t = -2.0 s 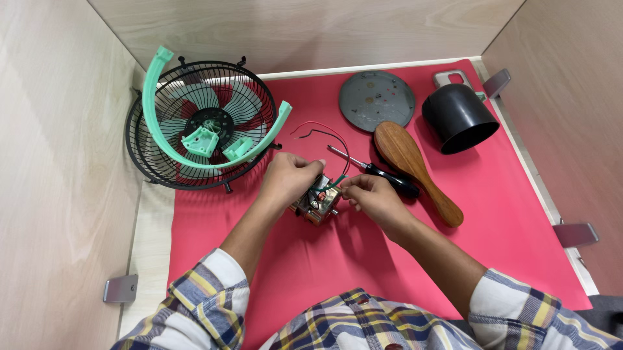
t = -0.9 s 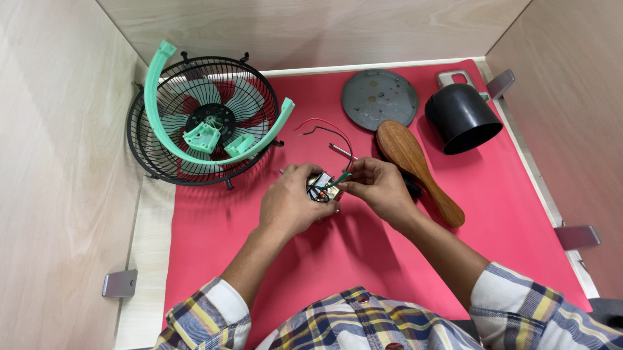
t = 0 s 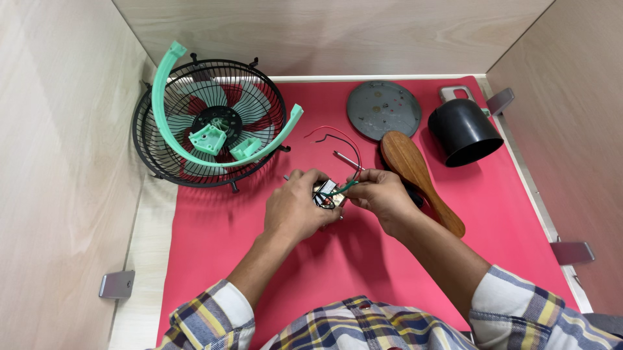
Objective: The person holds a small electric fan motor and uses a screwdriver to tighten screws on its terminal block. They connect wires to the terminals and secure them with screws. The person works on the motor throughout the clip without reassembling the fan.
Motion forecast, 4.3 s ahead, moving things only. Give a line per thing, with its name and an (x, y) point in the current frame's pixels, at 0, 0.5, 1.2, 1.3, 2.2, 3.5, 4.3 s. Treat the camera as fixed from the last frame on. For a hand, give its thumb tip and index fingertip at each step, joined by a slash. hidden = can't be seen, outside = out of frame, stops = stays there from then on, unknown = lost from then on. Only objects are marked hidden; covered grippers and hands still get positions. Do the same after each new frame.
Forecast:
right hand: (348, 188)/(349, 182) (348, 191)/(345, 182) (348, 189)/(348, 190) (347, 188)/(345, 191) (344, 181)/(339, 185) (346, 192)/(349, 208) (367, 190)/(351, 176)

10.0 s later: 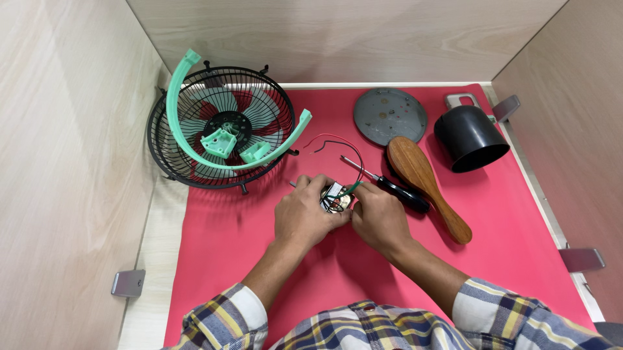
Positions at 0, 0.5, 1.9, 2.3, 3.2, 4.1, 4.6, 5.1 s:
small metal fan motor with wires: (334, 199) (334, 199) (333, 199) (324, 197) (326, 191) (328, 186) stops
long silver screw: hidden hidden hidden hidden hidden (395, 221) (395, 221) (370, 210)
left hand: (349, 217)/(329, 187) (348, 215)/(330, 186) (346, 217)/(327, 185) (335, 216)/(311, 183) (331, 224)/(308, 173) (342, 210)/(360, 212) (357, 219)/(359, 219) (365, 220)/(363, 203)
right hand: (360, 203)/(350, 192) (361, 203)/(347, 188) (359, 208)/(349, 189) (341, 219)/(335, 194) (344, 220)/(348, 178) (409, 208)/(407, 197) (402, 223)/(402, 215) (378, 215)/(377, 213)

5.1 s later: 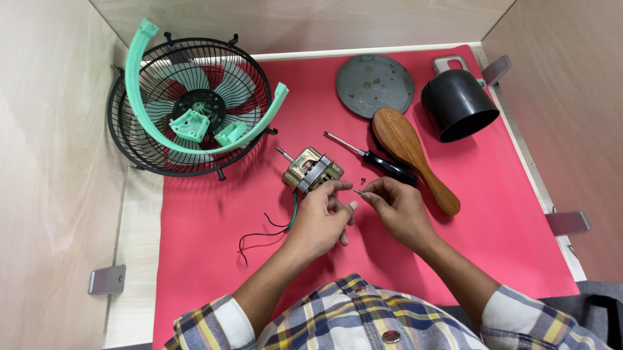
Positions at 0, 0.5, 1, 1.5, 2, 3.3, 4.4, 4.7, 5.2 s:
long silver screw: (359, 192) (354, 184) (351, 182) (351, 182) (350, 184) (347, 184) (343, 174) (342, 177) (347, 178)
left hand: (355, 205)/(352, 186) (351, 185)/(353, 187) (345, 183)/(348, 180) (342, 176)/(347, 181) (341, 177)/(343, 190) (339, 177)/(342, 187) (337, 170)/(339, 179) stops
right hand: (369, 197)/(368, 195) (360, 186)/(360, 181) (362, 178)/(354, 187) (361, 177)/(354, 181) (358, 188)/(354, 177) (355, 178)/(347, 189) (349, 171)/(341, 180) (350, 180)/(344, 173) (350, 183)/(344, 175)

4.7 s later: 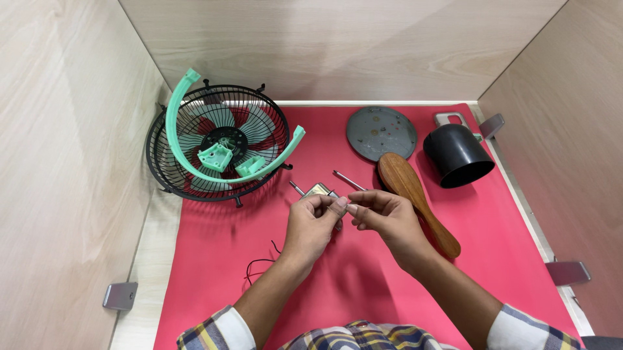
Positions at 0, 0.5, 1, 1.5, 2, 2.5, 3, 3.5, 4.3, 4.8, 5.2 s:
left hand: (344, 199)/(346, 209) (344, 200)/(346, 210) (343, 201)/(345, 209) (343, 199)/(345, 208) (343, 200)/(346, 211) (343, 202)/(345, 208) (341, 200)/(344, 214) (341, 198)/(344, 213) (334, 191)/(345, 221) stops

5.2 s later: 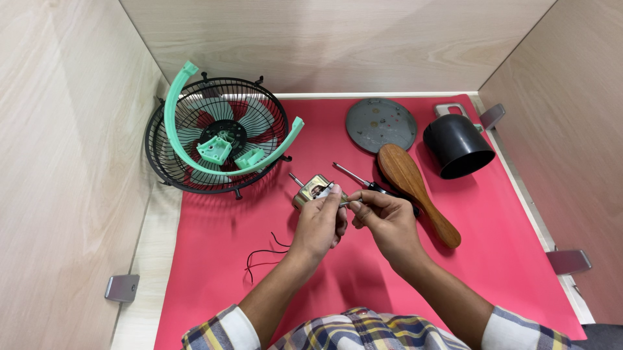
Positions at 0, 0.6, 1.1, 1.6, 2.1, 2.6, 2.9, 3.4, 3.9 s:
long silver screw: (346, 203) (347, 203) (354, 208) (350, 205) (346, 207) (342, 203) (332, 206) (344, 196) (345, 197)
left hand: (334, 189)/(343, 217) (337, 196)/(343, 219) (334, 196)/(347, 213) (349, 211)/(353, 203) (347, 214)/(346, 197) (337, 202)/(342, 198) (327, 202)/(330, 202) (313, 184)/(310, 182) (321, 190)/(317, 190)
right hand: (354, 204)/(348, 200) (356, 205)/(348, 200) (363, 198)/(357, 201) (359, 202)/(353, 209) (355, 203)/(349, 206) (348, 200)/(341, 205) (343, 203)/(332, 202) (351, 197)/(354, 190) (351, 200)/(350, 191)

